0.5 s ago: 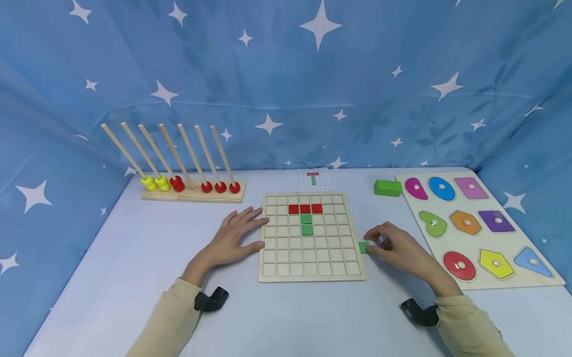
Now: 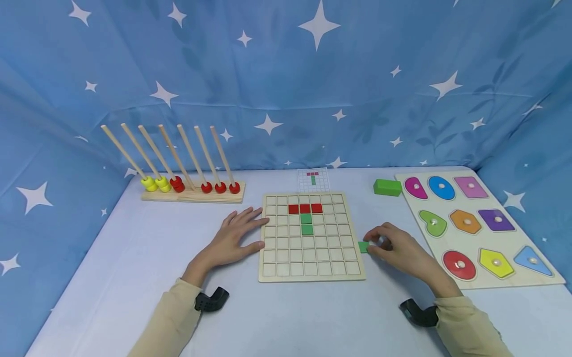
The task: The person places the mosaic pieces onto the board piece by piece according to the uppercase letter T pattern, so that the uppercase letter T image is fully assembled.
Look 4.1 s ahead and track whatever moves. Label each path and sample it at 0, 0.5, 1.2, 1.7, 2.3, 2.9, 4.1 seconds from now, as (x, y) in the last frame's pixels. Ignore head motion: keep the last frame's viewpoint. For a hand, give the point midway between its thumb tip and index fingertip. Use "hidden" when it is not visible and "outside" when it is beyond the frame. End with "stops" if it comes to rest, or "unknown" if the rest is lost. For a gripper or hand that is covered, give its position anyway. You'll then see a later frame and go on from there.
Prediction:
green square mosaic tile: (364, 247) (366, 245) (361, 238) (350, 239) (338, 237) (325, 237) (310, 242)
right hand: (373, 247) (374, 247) (369, 239) (358, 238) (345, 234) (333, 235) (317, 240)

